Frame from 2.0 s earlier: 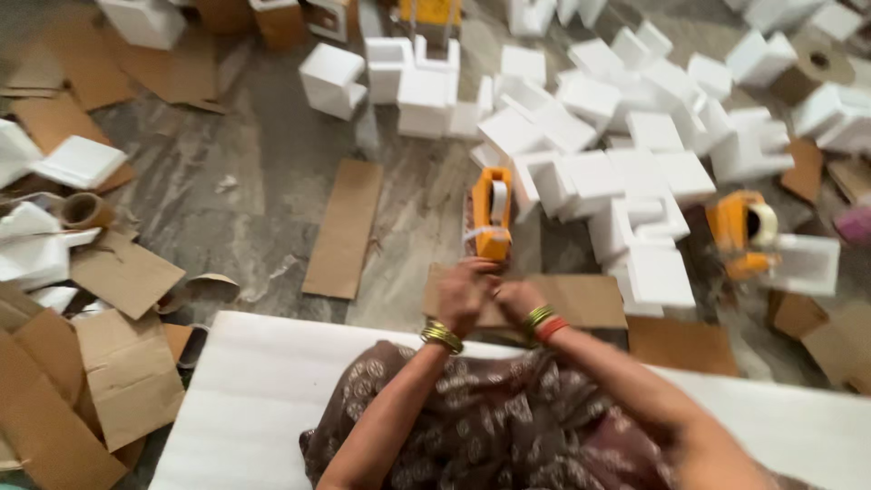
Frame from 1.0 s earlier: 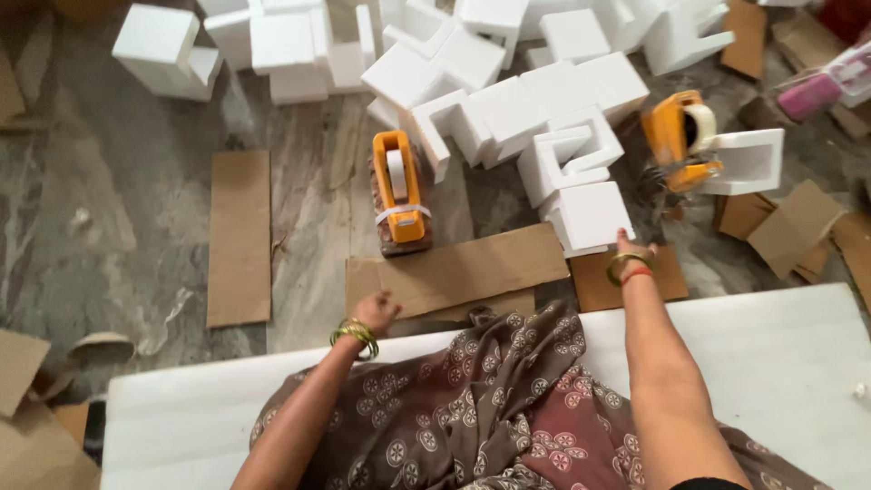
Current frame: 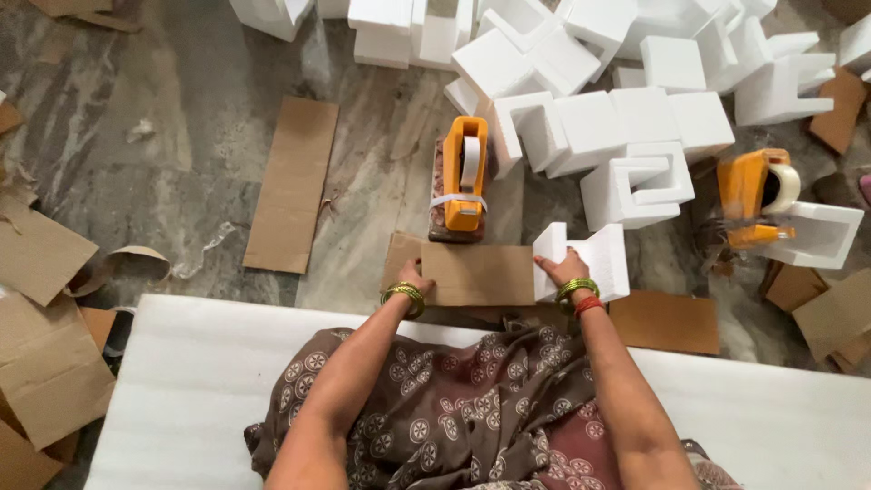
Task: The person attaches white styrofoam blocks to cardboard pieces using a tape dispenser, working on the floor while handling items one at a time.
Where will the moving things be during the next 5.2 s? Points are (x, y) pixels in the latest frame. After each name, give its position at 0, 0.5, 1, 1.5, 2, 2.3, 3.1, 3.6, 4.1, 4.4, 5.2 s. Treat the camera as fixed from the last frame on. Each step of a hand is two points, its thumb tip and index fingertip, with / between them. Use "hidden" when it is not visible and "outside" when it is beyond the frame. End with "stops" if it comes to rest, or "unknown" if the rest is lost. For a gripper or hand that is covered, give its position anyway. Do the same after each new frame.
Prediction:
white U-shaped styrofoam block: (582, 263) (524, 260) (489, 262) (489, 259) (485, 257) (485, 260) (484, 261) (482, 266) (489, 266) (478, 260) (487, 256)
long tan cardboard strip: (498, 275) (462, 265) (535, 260) (544, 257) (541, 254) (540, 256) (539, 257) (522, 269) (483, 305) hidden hidden
left hand: (438, 273)/(418, 250) (398, 264)/(377, 242) (437, 266)/(430, 244) (459, 263)/(438, 220) (459, 256)/(447, 215) (457, 258)/(447, 218) (459, 258)/(447, 215) (462, 260)/(449, 220) (459, 296)/(452, 271) (470, 299)/(472, 239) (474, 296)/(485, 232)
right hand: (533, 257)/(557, 251) (477, 255)/(502, 246) (440, 272)/(467, 242) (450, 286)/(458, 243) (553, 243)/(562, 239) (547, 268)/(569, 260) (545, 253)/(567, 245) (497, 270)/(520, 254) (514, 251)/(494, 225) (480, 231)/(461, 219) (496, 244)/(497, 219)

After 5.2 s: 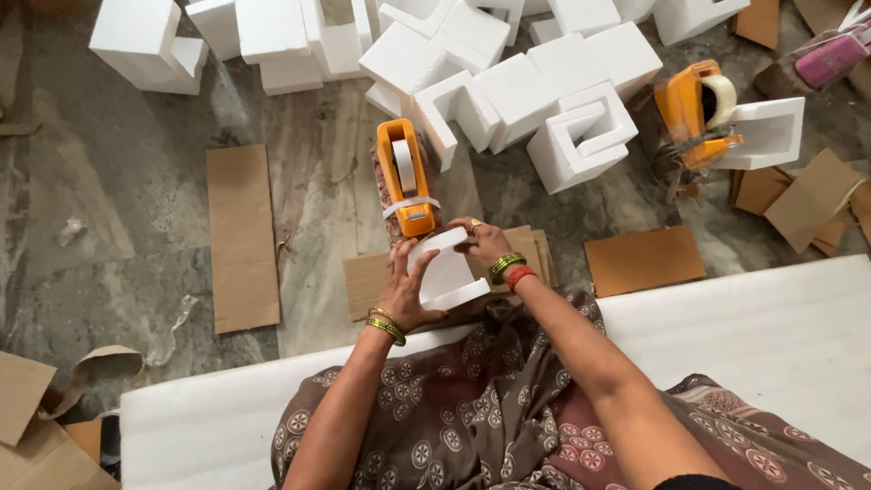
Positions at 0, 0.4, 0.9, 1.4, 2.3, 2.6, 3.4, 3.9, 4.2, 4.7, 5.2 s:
white U-shaped styrofoam block: (446, 269) (450, 270) (441, 266) (452, 261) (447, 260) (446, 266) (429, 299) (455, 286) (453, 276) stops
orange-brown cardboard rectangle: (644, 260) (644, 260) (644, 260) (644, 260) (639, 229) (502, 221) (455, 256) (452, 264) (453, 277) (453, 277) (446, 277)
left hand: (443, 315)/(435, 249) (454, 313)/(443, 263) (454, 302)/(441, 257) (450, 310)/(441, 244) (446, 315)/(439, 243) (453, 316)/(439, 247) (423, 278)/(415, 238) (420, 266)/(411, 246) (420, 267)/(415, 255) (426, 265)/(414, 240) (424, 262)/(418, 239)
right hand: (457, 249)/(451, 223) (498, 261)/(487, 248) (475, 265)/(470, 263) (548, 241)/(551, 235) (667, 230)/(663, 208) (525, 227)/(524, 205) (467, 259)/(469, 251) (469, 255)/(467, 255) (463, 262)/(463, 257) (473, 237)/(466, 254) (479, 229)/(478, 225)

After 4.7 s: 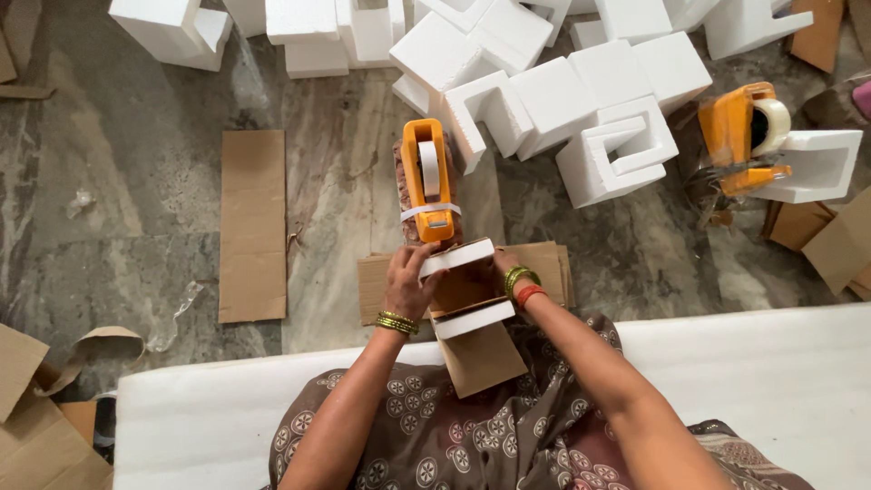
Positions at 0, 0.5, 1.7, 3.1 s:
orange-brown cardboard rectangle: (467, 286) (461, 287) (450, 286) (448, 288)
left hand: (442, 272)/(433, 246) (441, 269)/(437, 245) (425, 268)/(435, 244) (424, 267)/(437, 242)
right hand: (490, 246)/(481, 262) (499, 240)/(498, 235) (471, 317)/(453, 301) (481, 273)/(480, 276)

